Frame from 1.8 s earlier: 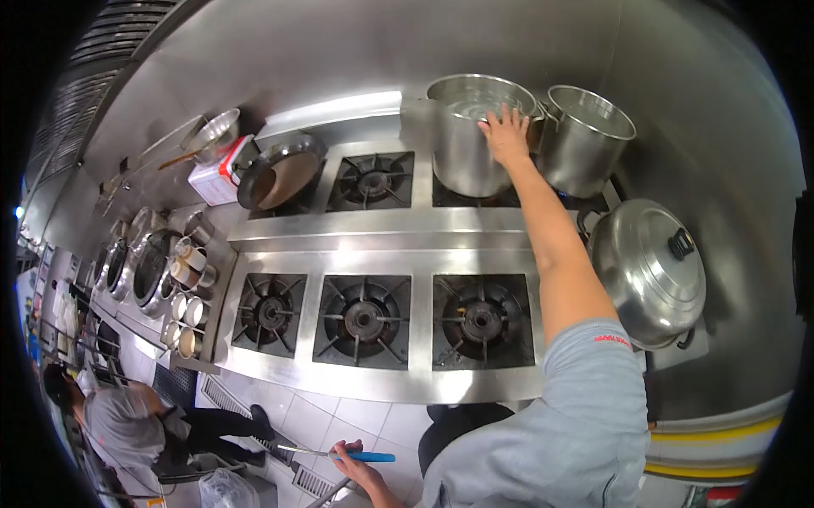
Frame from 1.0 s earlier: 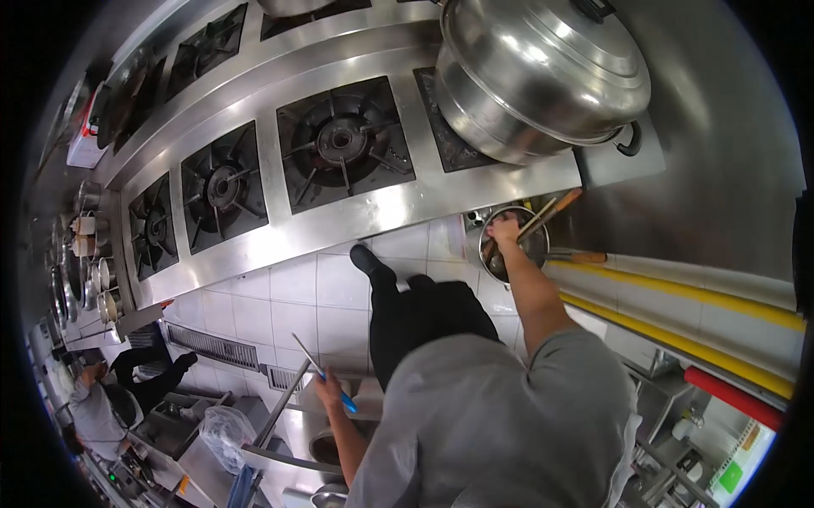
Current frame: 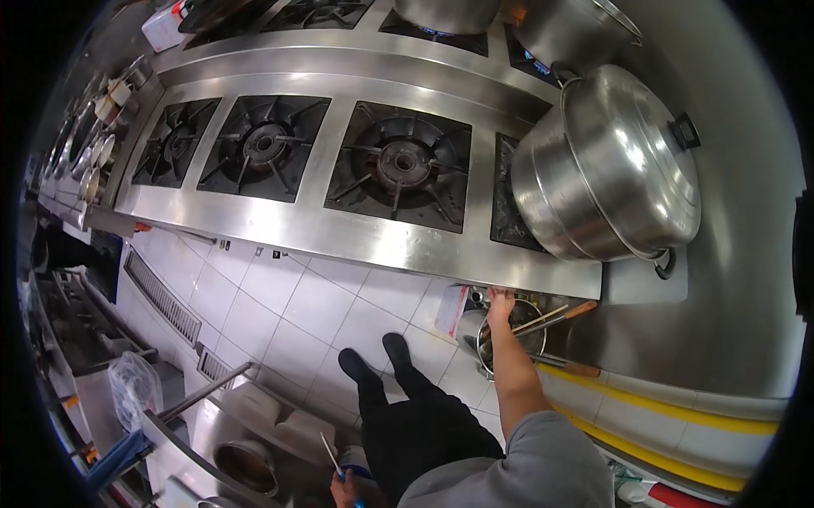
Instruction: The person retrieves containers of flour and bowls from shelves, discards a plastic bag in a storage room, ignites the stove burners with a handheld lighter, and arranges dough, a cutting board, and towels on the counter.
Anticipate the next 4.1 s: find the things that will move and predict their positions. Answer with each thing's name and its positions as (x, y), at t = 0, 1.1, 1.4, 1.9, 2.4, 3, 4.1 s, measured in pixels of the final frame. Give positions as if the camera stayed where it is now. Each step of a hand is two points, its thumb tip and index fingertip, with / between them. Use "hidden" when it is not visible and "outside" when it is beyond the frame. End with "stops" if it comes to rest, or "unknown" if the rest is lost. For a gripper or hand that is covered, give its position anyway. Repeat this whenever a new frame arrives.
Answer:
blue-handled stove lighter: (341, 472) (352, 481) (351, 473) (361, 489) (348, 474) (353, 481) (349, 488)
left hand: (354, 472)/(345, 468) (355, 471)/(354, 476) (353, 465)/(356, 468) (364, 480)/(363, 482) (351, 468)/(353, 470) (357, 475)/(357, 477) (355, 481)/(349, 481)
right hand: (500, 281)/(505, 277) (472, 285)/(470, 288) (420, 277)/(425, 280) (390, 266)/(401, 272) (393, 266)/(401, 272) (398, 263)/(399, 272) (395, 265)/(402, 265)

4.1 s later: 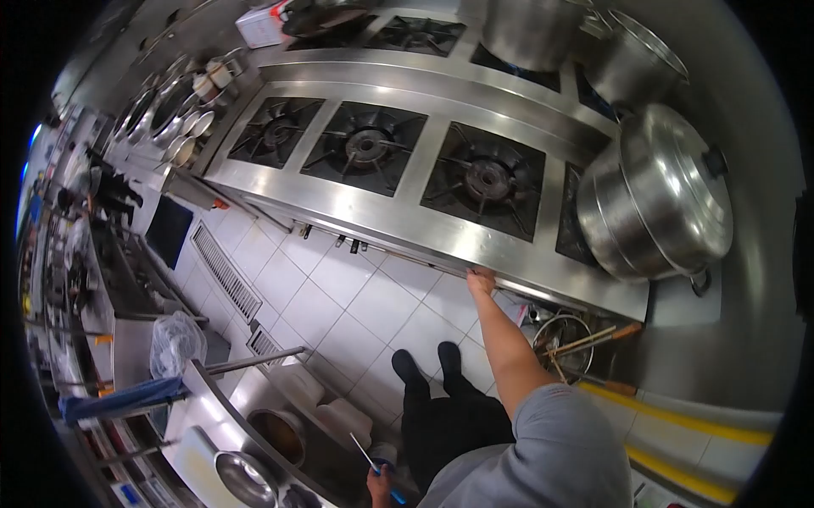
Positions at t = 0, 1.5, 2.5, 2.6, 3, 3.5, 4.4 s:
blue-handled stove lighter: (378, 471) (370, 464) (368, 470) (368, 470) (273, 478) hidden hidden
left hand: (387, 465)/(379, 466) (379, 454)/(377, 458) (376, 461)/(373, 464) (375, 462)/(372, 464) (287, 482)/(266, 474) unknown
right hand: (468, 269)/(474, 271) (559, 295)/(566, 294) (556, 293)/(562, 294) (553, 294)/(563, 297) (469, 337)/(480, 332) (396, 334)/(402, 329) (219, 452)/(218, 448)

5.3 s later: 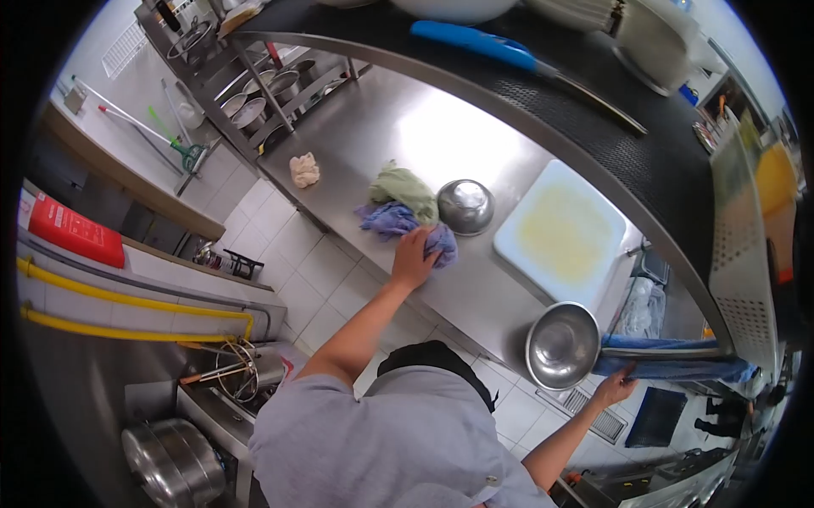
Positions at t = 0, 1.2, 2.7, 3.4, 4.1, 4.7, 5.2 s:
purple cloth: (410, 231) (428, 236) stops
beige towel: (304, 169) (548, 315) (659, 216) (623, 173) (536, 119) (478, 105) (456, 99)
stained pale blue cutting board: (561, 234) (561, 234) (561, 234) (559, 241) (523, 206) (498, 152) (494, 156)
left hand: (437, 249)/(429, 229) (542, 343)/(542, 317) (686, 265)/(680, 247) (600, 236)/(607, 254) (556, 198)/(566, 228) (556, 126)/(550, 142) (679, 17)/(686, 17)
right hand: (631, 362)/(637, 364) (647, 375)/(651, 369) (665, 214)/(654, 206) (629, 178)/(617, 168) (548, 126)/(537, 124) (489, 99)/(478, 92) (479, 91)/(465, 92)

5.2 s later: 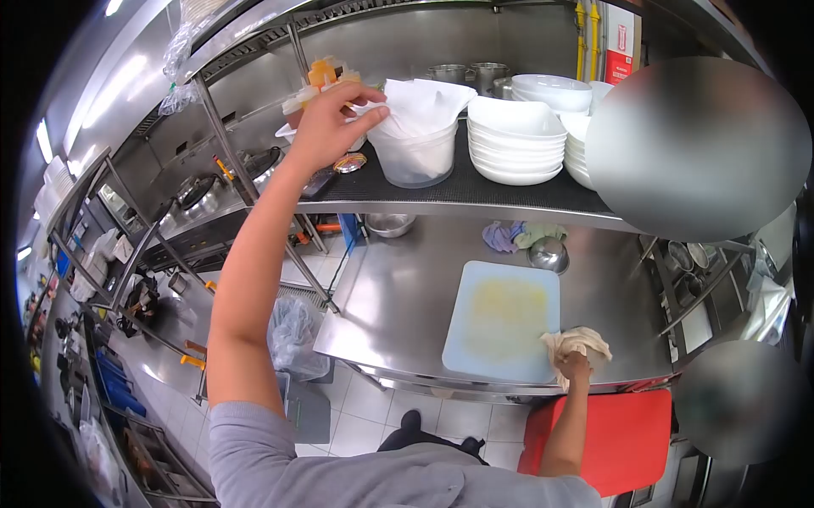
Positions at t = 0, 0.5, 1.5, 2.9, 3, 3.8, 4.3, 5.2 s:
white paper towel: hidden (405, 107) (359, 330) (373, 332) (372, 333) (373, 334) (372, 333) (372, 328)
white paper towel: hidden hidden hidden (450, 91) (451, 91) (444, 75) (459, 197) (415, 335)
left hand: (378, 109)/(375, 95) (394, 94)/(398, 87) (350, 353)/(350, 349) (376, 343)/(377, 327) (376, 344)/(376, 327) (377, 348)/(376, 327) (377, 349)/(378, 328) (386, 342)/(387, 326)
right hand: (564, 358)/(574, 349) (517, 319)/(524, 317) (360, 334)/(362, 325) (442, 102)/(450, 96) (445, 101)/(453, 97) (440, 72)/(445, 66) (402, 236)/(407, 215) (395, 351)/(403, 344)

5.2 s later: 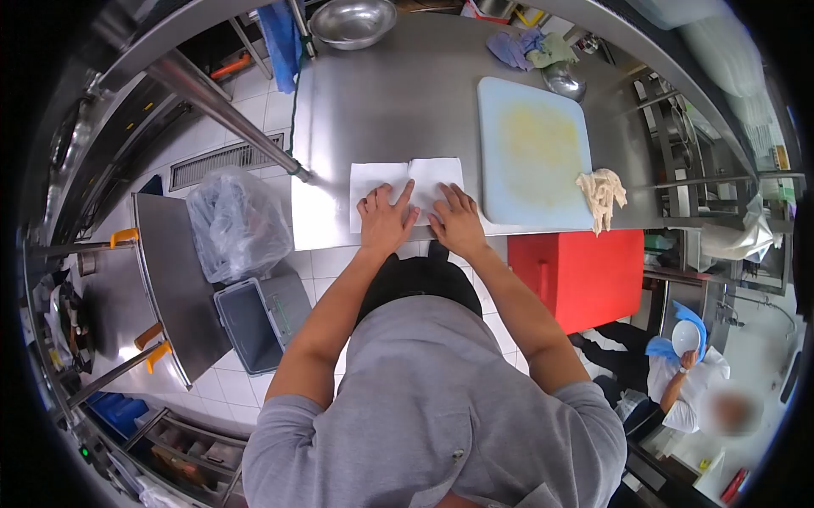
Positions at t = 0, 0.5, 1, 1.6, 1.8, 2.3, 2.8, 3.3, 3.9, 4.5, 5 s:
beige towel: (602, 194) (602, 194) (619, 194) (622, 269) (547, 279) (569, 293) (620, 240) (407, 180) (393, 205) (410, 187) (389, 179)
white paper towel: (379, 190) (383, 181) (383, 184) (383, 182) (384, 181) (383, 181) (381, 187) (372, 176) (363, 165) hidden hidden
left hand: (415, 210)/(410, 185) (422, 202)/(424, 174) (434, 206)/(430, 176) unknown
right hand: (431, 219)/(437, 207) (512, 185)/(520, 174) (643, 196)/(637, 198) (655, 266)/(648, 251) (545, 272)/(545, 262) (592, 282)/(591, 269) (646, 229)/(642, 201) (461, 141)/(448, 140) (412, 134)/(422, 133) (361, 169)/(356, 163) (346, 127)/(348, 121)

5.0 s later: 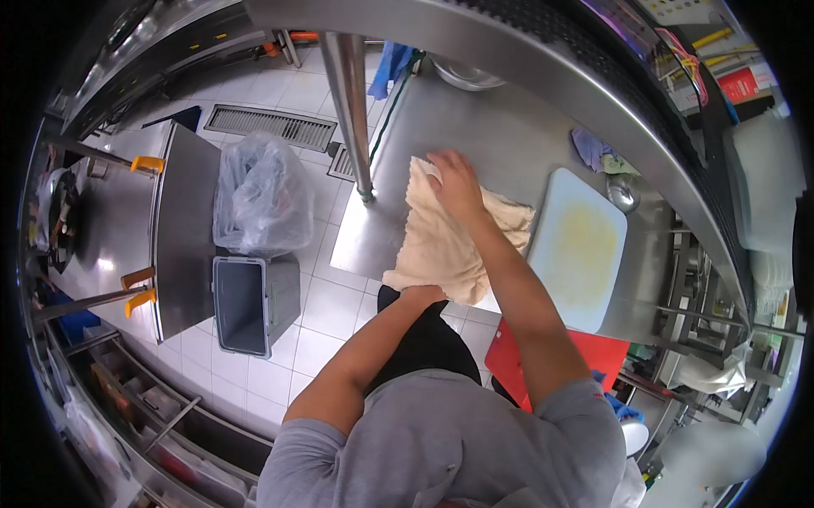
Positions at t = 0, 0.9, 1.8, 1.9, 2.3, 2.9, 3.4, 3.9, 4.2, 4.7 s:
beige towel: (452, 237) (469, 243) (476, 248) (473, 247) (464, 239) stops
right hand: (435, 173)/(439, 168) (513, 309)/(514, 310) (487, 245)/(516, 230) (485, 248)/(514, 232) (482, 237)/(512, 219) (475, 243)/(477, 212) (498, 223)/(522, 207) (483, 265)/(509, 242) (489, 271)/(511, 248) (495, 271)/(514, 251)

